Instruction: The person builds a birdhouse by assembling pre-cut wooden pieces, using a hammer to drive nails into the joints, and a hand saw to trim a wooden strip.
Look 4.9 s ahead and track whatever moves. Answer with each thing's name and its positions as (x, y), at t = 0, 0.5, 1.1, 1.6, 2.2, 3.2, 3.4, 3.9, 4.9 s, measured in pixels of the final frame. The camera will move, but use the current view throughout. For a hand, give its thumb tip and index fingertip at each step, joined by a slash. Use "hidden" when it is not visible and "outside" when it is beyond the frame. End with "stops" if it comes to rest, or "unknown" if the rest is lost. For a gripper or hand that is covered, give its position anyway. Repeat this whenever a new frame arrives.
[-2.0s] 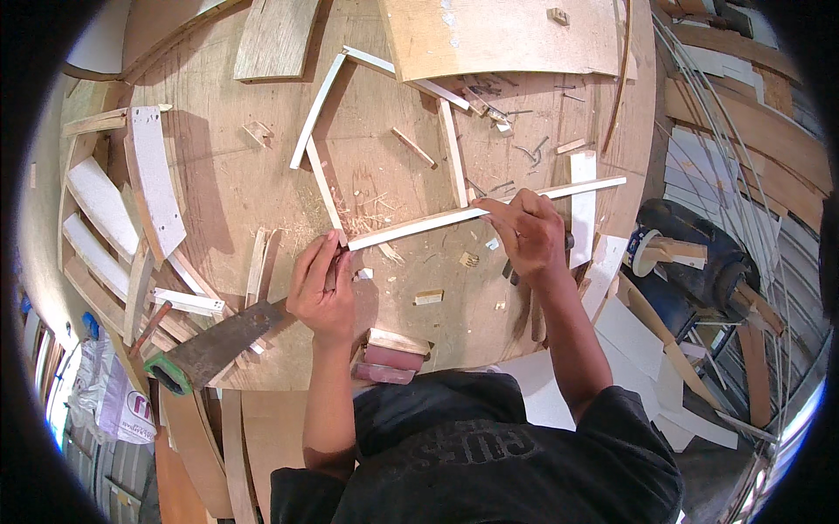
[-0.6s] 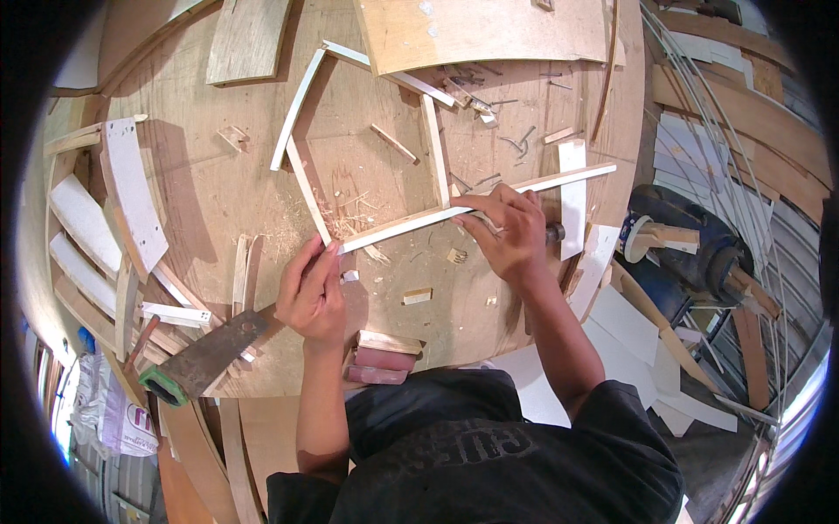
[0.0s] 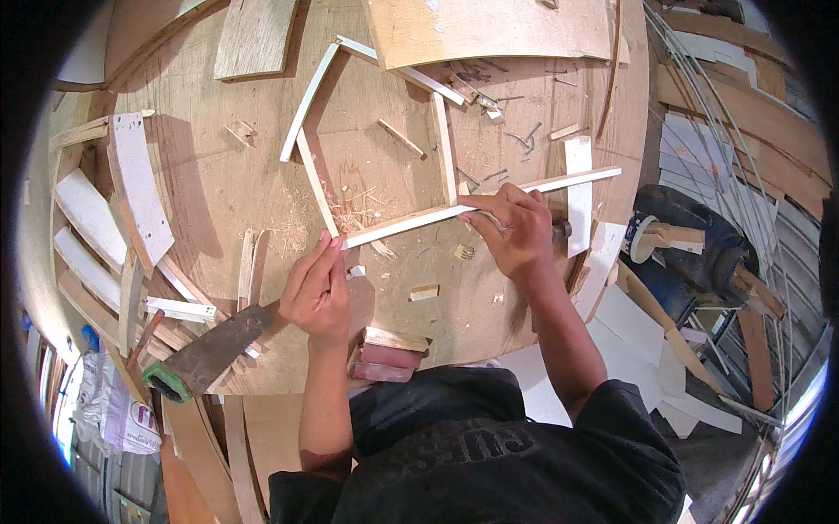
long thin wooden strip: (480, 206) (482, 210) (483, 211) (481, 211) (480, 211) (482, 210) (482, 208) (485, 207) (501, 292)
left hand: (337, 251)/(333, 238) (335, 250)/(333, 235) (336, 249)/(331, 237) (336, 252)/(330, 237) (336, 255)/(328, 239) (337, 251)/(329, 235) (336, 250)/(328, 234) (337, 248)/(329, 234) (375, 368)/(371, 339)
right hand: (465, 220)/(463, 201) (463, 225)/(464, 206) (463, 226)/(466, 207) (461, 228)/(467, 204) (465, 228)/(469, 206) (465, 224)/(470, 208) (466, 225)/(469, 205) (465, 223)/(467, 206) (461, 341)/(473, 328)

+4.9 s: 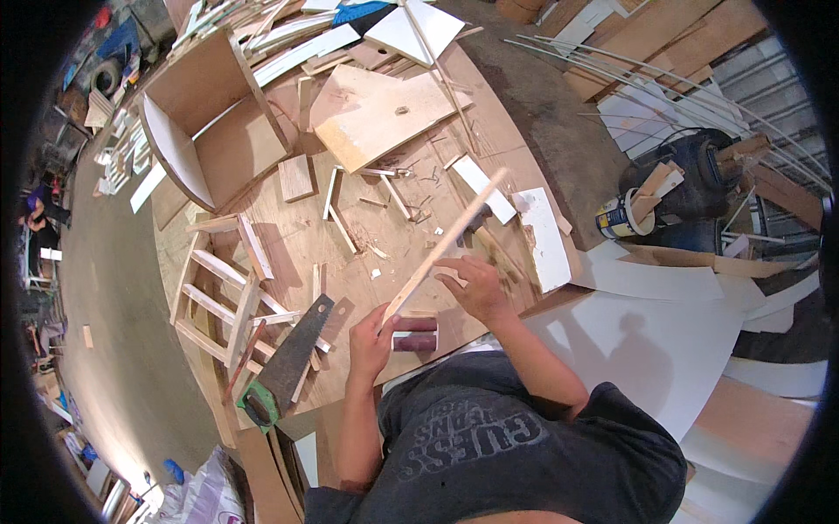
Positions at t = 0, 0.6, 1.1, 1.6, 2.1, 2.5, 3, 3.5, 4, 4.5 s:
long thin wooden strip: (444, 245) (402, 243) (276, 288) (228, 359) (220, 354) (279, 248) (472, 148) (525, 136) (561, 165) (518, 151)
rusty red hacksaw blade: (244, 360) (244, 360) (244, 360) (240, 371) (261, 354) (383, 287) (511, 186) (567, 135) (577, 157) (525, 165)
left hand: (395, 318)/(390, 303) (387, 338)/(380, 328) (312, 393)/(308, 382) (286, 418)/(282, 415) (281, 417)/(274, 413) (308, 361)/(298, 352) (444, 247)/(430, 236) (498, 209)/(489, 195) (520, 210)/(515, 198) (505, 207)/(495, 202)
right hand: (438, 282)/(438, 268) (447, 285)/(441, 270) (370, 310)/(364, 295) (273, 334)/(266, 327) (297, 324)/(296, 319) (452, 318)/(447, 306) (534, 243)/(528, 239) (578, 200)/(569, 196) (583, 211)/(579, 202) (542, 211)/(538, 206)

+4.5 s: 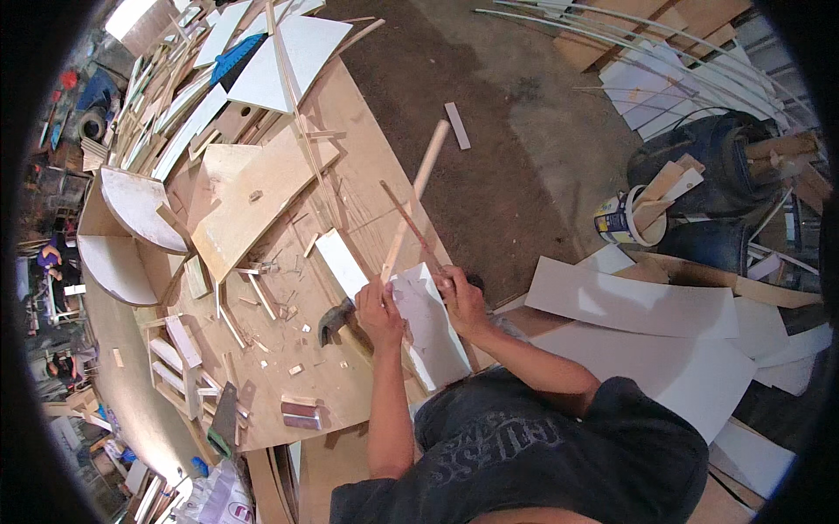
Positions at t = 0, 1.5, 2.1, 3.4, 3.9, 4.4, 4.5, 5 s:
long thin wooden strip: (413, 199) (364, 196) (427, 239) (445, 241) (444, 247) (447, 240) stops
rusty red hacksaw blade: (412, 227) (421, 250) (456, 273) (433, 220) (439, 213) (416, 220) (419, 221) (411, 226)
wide white board with chipped paint: (429, 325) (392, 280) stops
left hand: (387, 286)/(378, 277) (398, 285)/(381, 291) (380, 305)/(374, 287) (399, 271)/(397, 255) (407, 269)/(400, 249) (409, 267)/(405, 251) (409, 266)/(404, 251) (418, 265)/(412, 248)
right hand: (445, 281)/(444, 271) (435, 304)/(451, 283) (463, 315)/(479, 297) (454, 278)/(450, 271) (453, 270)/(458, 257) (451, 270)/(446, 254) (453, 273)/(448, 257) (443, 278)/(441, 263)

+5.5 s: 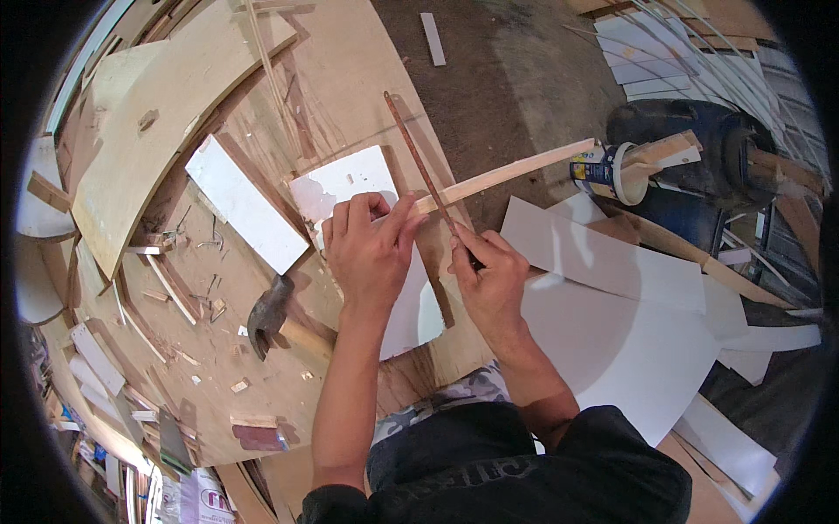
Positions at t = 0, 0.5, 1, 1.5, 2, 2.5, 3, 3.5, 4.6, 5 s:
long thin wooden strip: (461, 190) (456, 192) (458, 189) (463, 186) (470, 180) (466, 165) stops
rusty red hacksaw blade: (419, 164) (421, 167) (423, 172) (418, 163) (427, 178) (421, 177) (424, 176) (417, 184) (424, 194) (428, 198)
left hand: (420, 220)/(409, 196) (423, 217)/(408, 198) (419, 216)/(407, 198) (419, 215)/(407, 196) (417, 211)/(409, 193) (405, 205)/(398, 188) stops
right hand: (455, 247)/(454, 223) (459, 245)/(458, 225) (461, 255)/(456, 230) (456, 251)/(452, 223) (458, 253)/(452, 230) (445, 242)/(440, 218) (444, 238)/(437, 209) (445, 246)/(440, 221) (455, 258)/(447, 231) (454, 256)/(447, 232)

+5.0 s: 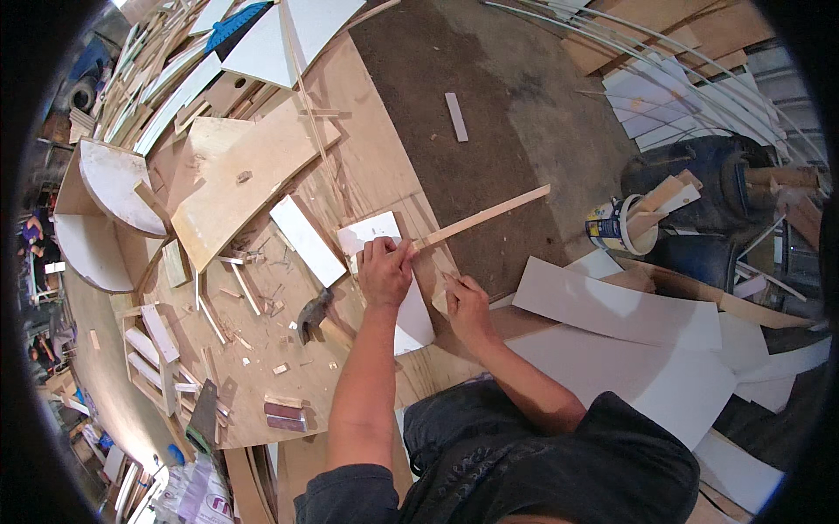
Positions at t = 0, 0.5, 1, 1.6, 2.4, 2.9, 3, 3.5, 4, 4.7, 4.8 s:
long thin wooden strip: (456, 228) (456, 223) (451, 219) (256, 305) (182, 374) (185, 361) (185, 358) (192, 341) (190, 362) stops
rusty red hacksaw blade: (426, 245) (432, 255) (424, 295) (253, 382) (216, 404) stops
hand saw with green handle: (202, 418) (202, 418) (202, 418) (202, 418) (202, 418) (212, 402) (212, 400) (239, 382) (240, 387) (249, 385) (246, 385)
left hand: (412, 253)/(408, 240) (414, 249)/(409, 237) (400, 256)/(396, 244) (258, 362)/(251, 357) (223, 428)/(212, 423) (221, 415)/(211, 409) (220, 412)/(210, 405) (218, 403)/(208, 395) (216, 423)/(208, 415) (202, 412)/(195, 404) (201, 411)/(194, 403)
right hand: (449, 289)/(444, 271) (455, 293)/(450, 278) (458, 317)/(455, 298) (334, 364)/(328, 349) (253, 380)/(240, 362) (232, 349)/(233, 340) (236, 347)/(236, 339) (270, 313)/(271, 305) (271, 325)/(271, 307) (234, 416)/(235, 398) (235, 414)/(236, 395)

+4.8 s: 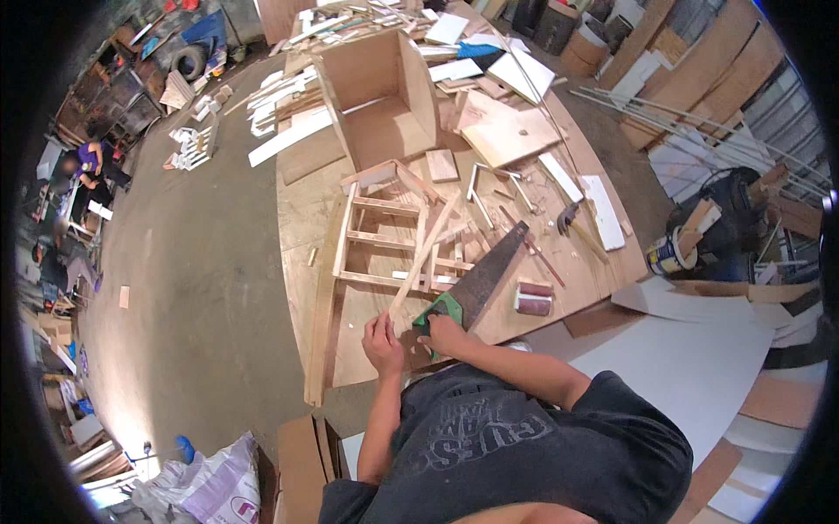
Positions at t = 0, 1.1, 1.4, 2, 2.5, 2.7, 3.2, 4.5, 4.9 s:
long thin wooden strip: (425, 252) (516, 163) (537, 170) (591, 186) (611, 194) stops
hand saw with green handle: (475, 286) (592, 210) (618, 208) (641, 203) (621, 202) (612, 201) (608, 199) (611, 202) (615, 207)
left hand: (388, 323)/(384, 310) (482, 231)/(478, 214) (512, 227)/(501, 219) (559, 217)/(557, 207) (586, 209)/(587, 200) (590, 206)/(589, 196) stops
right hand: (419, 340)/(429, 317) (588, 270)/(590, 259) (616, 262)/(614, 259) (641, 253)/(642, 259) (641, 233)/(641, 236) (635, 229)/(633, 232) (629, 225)/(626, 227) (631, 231)/(631, 238) (633, 236)/(630, 237)

